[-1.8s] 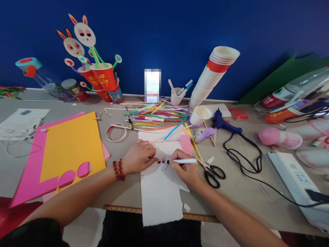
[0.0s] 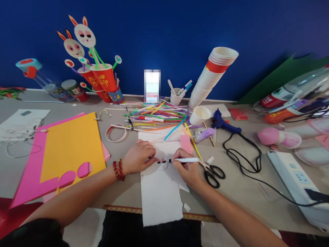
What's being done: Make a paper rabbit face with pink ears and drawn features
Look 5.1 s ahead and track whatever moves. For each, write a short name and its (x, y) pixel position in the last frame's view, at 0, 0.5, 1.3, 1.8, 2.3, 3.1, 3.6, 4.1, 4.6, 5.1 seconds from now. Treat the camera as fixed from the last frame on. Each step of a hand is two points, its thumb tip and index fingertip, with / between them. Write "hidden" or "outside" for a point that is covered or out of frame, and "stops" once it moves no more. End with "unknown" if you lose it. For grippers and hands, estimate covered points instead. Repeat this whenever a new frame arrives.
white marker with black tip: (184, 160) (189, 161) (192, 162) (190, 179) (189, 190) (197, 186) (199, 203) (195, 172) (153, 122) (150, 127)
left hand: (158, 159)/(152, 159) (157, 157)/(151, 159) (154, 152)/(151, 153) (157, 166)/(164, 159) (165, 188)/(170, 175) (171, 172)/(171, 168) (163, 187)/(177, 189) (175, 178)/(184, 167) (143, 120)/(146, 119) (128, 124)/(133, 125)
right hand: (174, 161)/(175, 164) (177, 156)/(176, 157) (180, 157)/(178, 154) (175, 173)/(174, 174) (171, 183)/(172, 189) (174, 176)/(176, 180) (172, 184)/(173, 187) (177, 164)/(178, 167) (172, 155)/(170, 146) (168, 156)/(163, 154)

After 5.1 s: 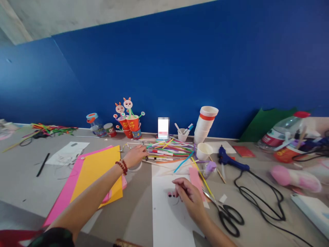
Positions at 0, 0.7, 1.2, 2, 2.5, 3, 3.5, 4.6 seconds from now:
black gel pen: (145, 155) (146, 154) (192, 192) (195, 197) (200, 187) (192, 191) (235, 183) (189, 195)
black pen cap: hidden hidden (174, 190) (178, 189) (181, 188) (178, 199) (161, 222) (161, 213)
left hand: (144, 156)/(148, 157) (148, 157)/(148, 154) (173, 192)/(176, 193) (176, 201)/(175, 213) (182, 195)/(178, 192) (175, 201)/(170, 212) (162, 215)/(152, 233) (161, 211)/(169, 202)
right hand: (178, 185)/(173, 184) (176, 189)/(171, 186) (180, 186)/(176, 192) (181, 196)/(176, 204) (189, 179)/(185, 188) (182, 184)/(177, 198) (225, 176)/(217, 194) (179, 197)/(181, 202)

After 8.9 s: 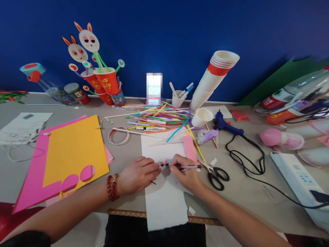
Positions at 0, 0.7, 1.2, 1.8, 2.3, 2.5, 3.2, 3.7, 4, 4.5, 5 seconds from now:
black gel pen: (185, 167) (185, 167) (184, 167) (184, 167) (184, 167) (184, 167) (184, 167) (186, 167) (192, 165) (193, 168) (204, 188)
black pen cap: (153, 183) (153, 183) (153, 182) (153, 182) (153, 182) (153, 182) (153, 183) (153, 182) (153, 182) (153, 182) (154, 176)
right hand: (172, 166)/(175, 171) (171, 166)/(174, 171) (171, 166)/(173, 171) (171, 166)/(173, 171) (171, 166)/(173, 171) (171, 167)/(173, 172) (172, 166)/(174, 171) (172, 165)/(175, 170) (175, 164)/(178, 168) (176, 165)/(178, 168) (178, 177)/(181, 179)

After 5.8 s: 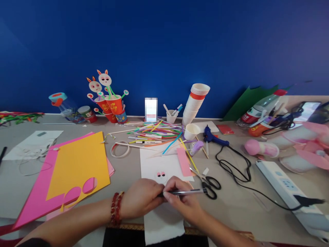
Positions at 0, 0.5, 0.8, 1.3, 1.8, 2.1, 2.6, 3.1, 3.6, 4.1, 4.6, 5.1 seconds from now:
black gel pen: (184, 192) (184, 194) (185, 190) (178, 174) (134, 141) stops
black pen cap: (161, 195) (164, 193) (164, 188) (164, 177) (144, 157) (136, 150) (127, 141) stops
white marker with red tip: hidden hidden hidden hidden hidden hidden (180, 161) (259, 193) (175, 173) stops
left hand: (167, 198)/(161, 197) (163, 197)/(154, 196) (162, 185)/(155, 193) (157, 170)/(152, 179) (134, 141)/(132, 140) (138, 140)/(138, 134) (164, 167)/(154, 165) (144, 185)/(133, 200) (152, 184)/(158, 182) (152, 187)/(158, 183) stops
right hand: (167, 193)/(166, 195) (177, 178)/(176, 204) (176, 175)/(175, 199) (165, 157)/(169, 179) (158, 136)/(158, 136) (159, 133)/(158, 134) (163, 160)/(168, 165) (219, 177)/(222, 187) (165, 176)/(168, 175) (166, 174)/(168, 178) stops

